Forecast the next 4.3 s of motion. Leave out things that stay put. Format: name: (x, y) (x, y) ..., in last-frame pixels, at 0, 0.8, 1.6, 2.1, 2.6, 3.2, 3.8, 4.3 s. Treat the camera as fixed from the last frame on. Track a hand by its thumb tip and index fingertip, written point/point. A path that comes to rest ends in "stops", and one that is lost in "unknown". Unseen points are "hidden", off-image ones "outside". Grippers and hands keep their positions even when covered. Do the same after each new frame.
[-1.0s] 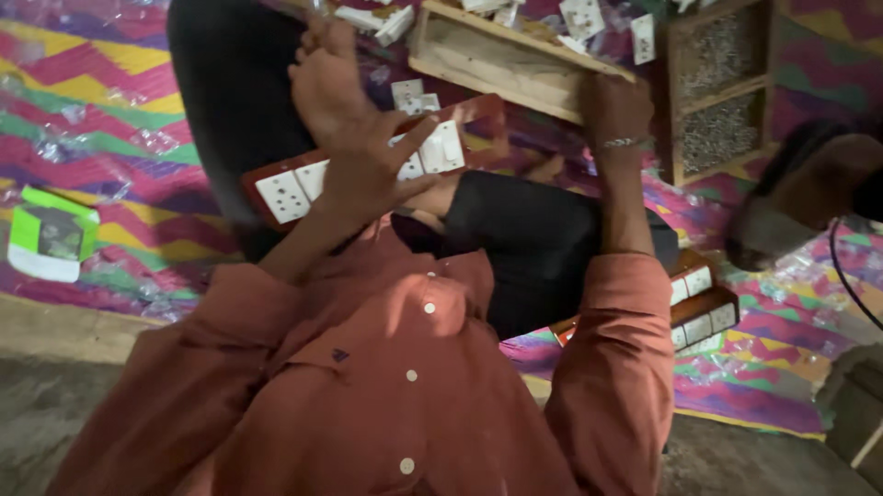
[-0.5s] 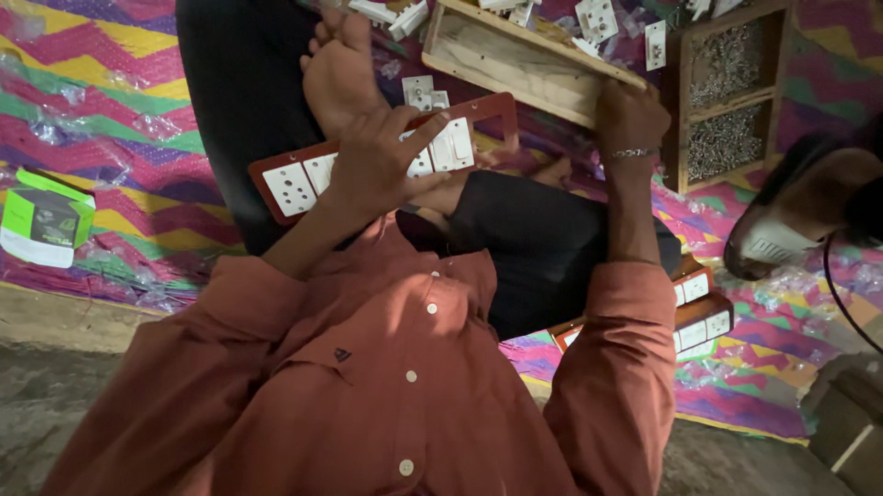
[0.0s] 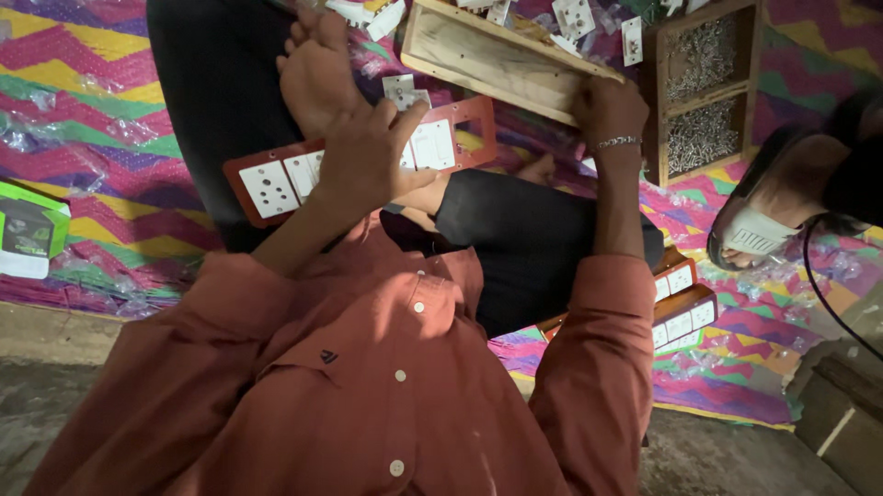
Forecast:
red switchboard panel with white sockets: (362, 161) (363, 160) (361, 158) (359, 161) (392, 144) (415, 148) (420, 152) (423, 153)
left hand: (432, 174)/(424, 99) (432, 169)/(436, 115) (421, 155)/(433, 101) (413, 193)/(441, 129) (429, 165)/(433, 100) (407, 92)/(455, 107) (428, 112)/(469, 130) (431, 110)/(469, 118)
right hand: (581, 93)/(586, 95) (485, 125)/(489, 111) (435, 140)/(439, 123) (686, 60)/(697, 44) (675, 43)/(686, 38) (569, 98)/(573, 100) (486, 118)/(482, 122) (485, 116)/(481, 118)

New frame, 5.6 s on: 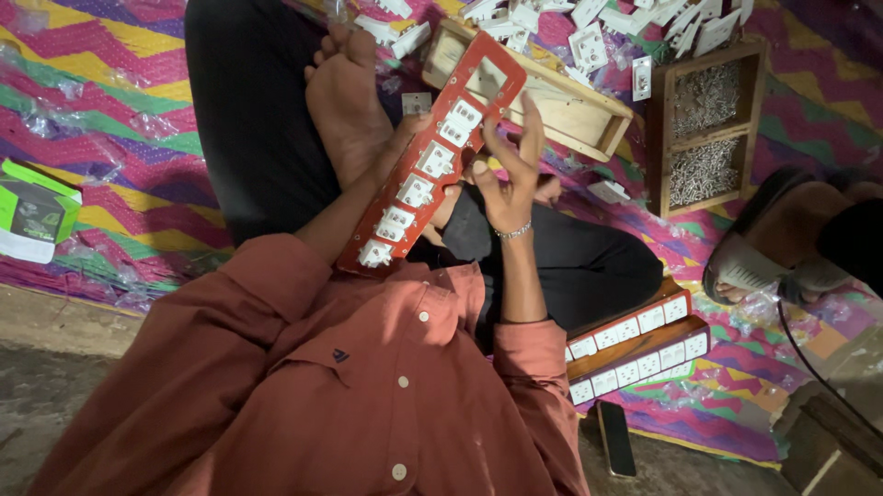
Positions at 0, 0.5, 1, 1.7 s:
red switchboard panel with white sockets: (432, 160) (425, 158) (437, 170) (394, 146)
left hand: (427, 122)/(469, 131) (412, 112)/(451, 103) (452, 161)/(463, 118) (445, 171)/(455, 112)
right hand: (481, 162)/(487, 150) (466, 162)/(470, 117) (551, 135)/(540, 129) (579, 108)/(584, 98)

